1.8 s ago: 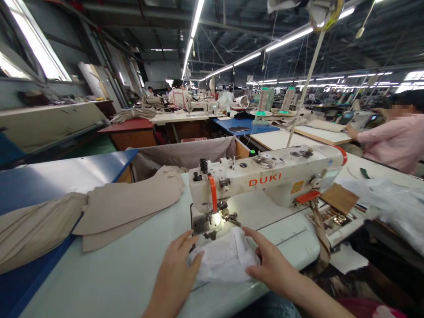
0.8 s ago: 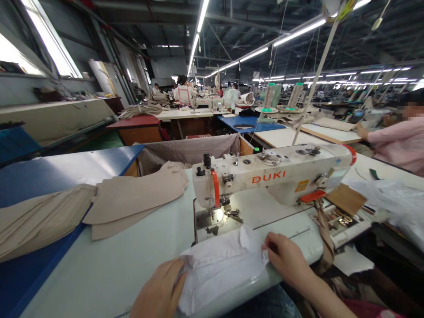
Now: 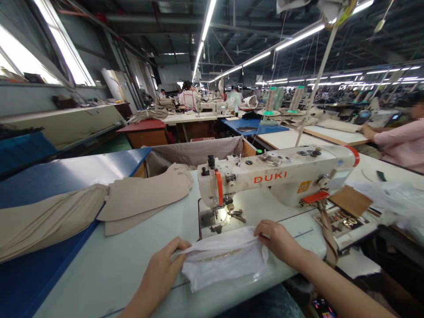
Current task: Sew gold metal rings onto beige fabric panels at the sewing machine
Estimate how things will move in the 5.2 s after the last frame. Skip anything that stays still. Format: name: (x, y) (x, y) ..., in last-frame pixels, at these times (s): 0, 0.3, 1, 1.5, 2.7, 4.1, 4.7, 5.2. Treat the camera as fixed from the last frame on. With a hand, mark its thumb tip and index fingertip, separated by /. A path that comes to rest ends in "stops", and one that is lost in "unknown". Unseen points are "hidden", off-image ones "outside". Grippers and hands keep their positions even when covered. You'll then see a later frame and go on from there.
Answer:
white wrapping sheet: (225, 260) (225, 260) (223, 251) (223, 250) (221, 251) (223, 258) stops
thin translucent tissue sheet: hidden (222, 244) (222, 244) (222, 244) (220, 243) (225, 234) (222, 232) (222, 230)
left hand: (187, 251)/(188, 255) (189, 235)/(187, 242) (184, 246)/(199, 227) (185, 238)/(197, 224) (182, 223)/(182, 219) (206, 231)/(214, 226) (198, 217)/(204, 213) (195, 215)/(201, 211)
right hand: (261, 236)/(255, 240) (256, 226)/(254, 228) (257, 224)/(244, 219) (247, 213)/(246, 216) (243, 245)/(239, 236) (238, 214)/(234, 220) (243, 212)/(238, 215) (246, 211)/(239, 210)

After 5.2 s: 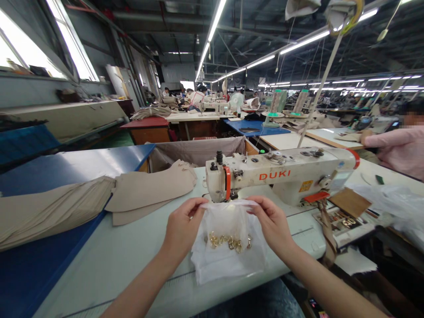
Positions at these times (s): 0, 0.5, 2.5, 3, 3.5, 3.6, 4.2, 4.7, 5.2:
white wrapping sheet: (229, 253) (229, 253) (229, 253) (229, 253) (228, 242) stops
thin translucent tissue sheet: (229, 220) (228, 211) hidden hidden hidden hidden hidden hidden hidden
right hand: (252, 204)/(245, 203) (251, 207)/(244, 207) (262, 246)/(254, 241) (253, 208)/(251, 198) (254, 214)/(246, 209) (256, 215)/(247, 208) (250, 199)/(251, 206) (252, 200)/(259, 205) (255, 220)/(248, 205)

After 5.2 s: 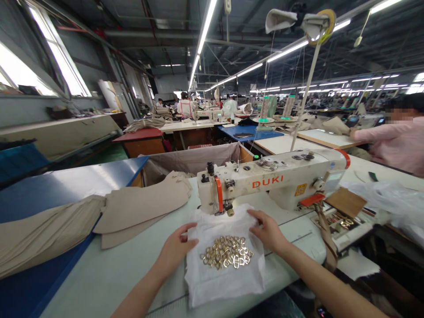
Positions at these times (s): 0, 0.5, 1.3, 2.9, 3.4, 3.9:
white wrapping sheet: (225, 256) (225, 258) (226, 259) (268, 224) (269, 214) (271, 217)
pile of gold metal rings: (227, 253) (227, 252) (227, 252) (265, 220) (267, 211) (268, 210)
left hand: (197, 240)/(196, 228) (192, 242)/(194, 240) (193, 245)/(197, 245) (253, 238)/(251, 218) (252, 227)/(248, 208) unknown
right hand: (253, 230)/(245, 214) (253, 225)/(248, 226) (251, 227)/(241, 222) unknown

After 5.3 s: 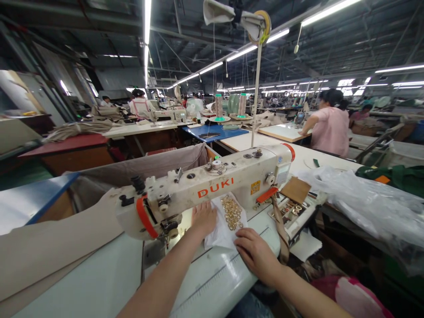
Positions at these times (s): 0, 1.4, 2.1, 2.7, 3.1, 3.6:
left hand: (214, 209)/(210, 201) (220, 228)/(213, 213) (220, 228)/(213, 213) (220, 237)/(216, 221) (209, 280)/(213, 255) unknown
right hand: (239, 247)/(232, 248) (235, 231)/(227, 228) (239, 233)/(233, 234) (257, 216)/(253, 215) (258, 213)/(254, 216) (245, 214)/(248, 210)

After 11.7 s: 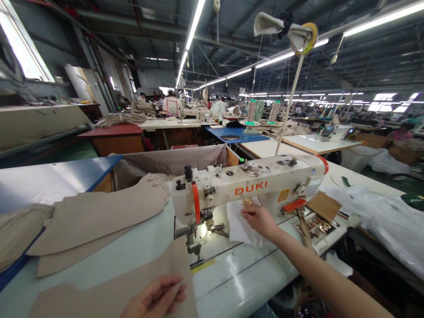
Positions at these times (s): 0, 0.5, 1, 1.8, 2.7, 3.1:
single gold metal ring: (243, 212) (217, 267) (204, 280) (192, 281) (191, 294) (184, 305)
small beige fabric tab: hidden (197, 281) (189, 288) (189, 285) (188, 295) (174, 310)
right hand: (241, 215)/(239, 220) (217, 269)/(215, 268) (198, 277)/(205, 276) (190, 286)/(193, 275) (189, 295)/(188, 289) (179, 305)/(189, 300)

